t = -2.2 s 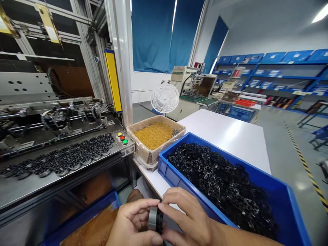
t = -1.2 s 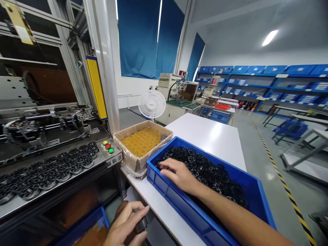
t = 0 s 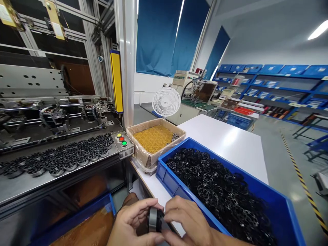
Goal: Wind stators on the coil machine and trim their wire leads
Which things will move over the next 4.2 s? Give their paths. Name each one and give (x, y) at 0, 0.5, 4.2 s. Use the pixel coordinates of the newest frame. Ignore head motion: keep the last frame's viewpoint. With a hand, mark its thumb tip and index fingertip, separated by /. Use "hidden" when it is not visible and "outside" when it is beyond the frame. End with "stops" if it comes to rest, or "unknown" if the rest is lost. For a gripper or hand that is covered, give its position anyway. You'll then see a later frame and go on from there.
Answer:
left hand: (162, 243)/(158, 201) outside/(158, 207) outside/(154, 201)
right hand: (166, 224)/(163, 221) (164, 230)/(157, 218) (168, 210)/(161, 208)

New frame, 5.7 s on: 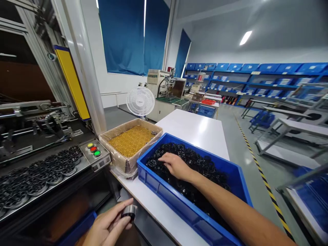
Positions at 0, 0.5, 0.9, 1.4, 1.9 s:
bare steel stator core: (130, 212) (124, 216) (127, 219) (128, 226) (126, 230)
black plastic end cap: hidden (163, 161) (136, 215) (134, 226) (133, 230)
left hand: (128, 212)/(134, 199) (129, 226)/(129, 202) (137, 237)/(131, 200) outside/(133, 206) outside/(134, 210)
right hand: (160, 163)/(156, 163) (165, 161)/(162, 163) (147, 224)/(137, 222) (144, 224)/(133, 216) (143, 232)/(135, 220)

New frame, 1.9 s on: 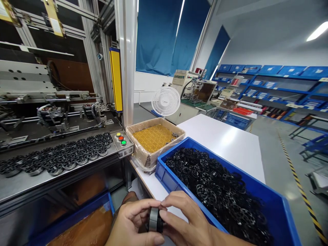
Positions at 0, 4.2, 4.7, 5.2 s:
right hand: (168, 228)/(163, 213) outside unknown

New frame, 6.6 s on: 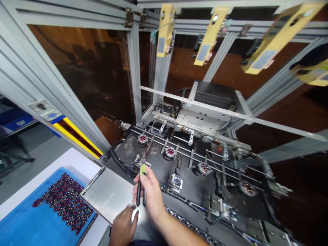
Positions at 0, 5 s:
green-handled wire cutters: (142, 174) (145, 213)
left hand: (137, 213)/(136, 208) (126, 204)/(126, 198)
right hand: (140, 174)/(140, 169) (179, 216)/(172, 199)

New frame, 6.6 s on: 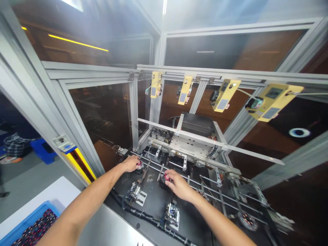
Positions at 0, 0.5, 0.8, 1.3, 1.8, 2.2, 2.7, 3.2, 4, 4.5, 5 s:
red wire wound stator: (167, 177) outside outside stops
copper wire wound stator: (198, 196) (198, 196) (198, 196) (198, 196) (199, 198) (200, 199) (204, 205) (110, 237) outside stops
copper wire wound stator: (248, 220) (248, 220) (248, 220) (248, 220) (245, 221) (247, 223) (247, 222) (251, 220) outside stops
right hand: (164, 181)/(164, 183) outside outside (253, 222)/(251, 216) (246, 224)/(243, 215) (245, 225)/(241, 216) (245, 224)/(241, 215) (248, 221)/(249, 224) outside outside outside

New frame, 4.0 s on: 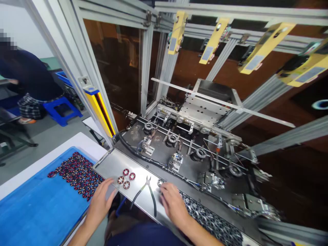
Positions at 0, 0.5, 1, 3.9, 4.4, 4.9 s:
unwound stator with black caps: (162, 198) (162, 203) (159, 202) (150, 125) (149, 125) (148, 122)
left hand: (116, 189)/(116, 181) (130, 194)/(130, 183) (155, 199)/(160, 189) unknown
right hand: (162, 196)/(156, 190) (163, 206)/(160, 202) (159, 207)/(159, 203) (146, 127)/(147, 126) (149, 129)/(148, 125) (152, 130)/(149, 122)

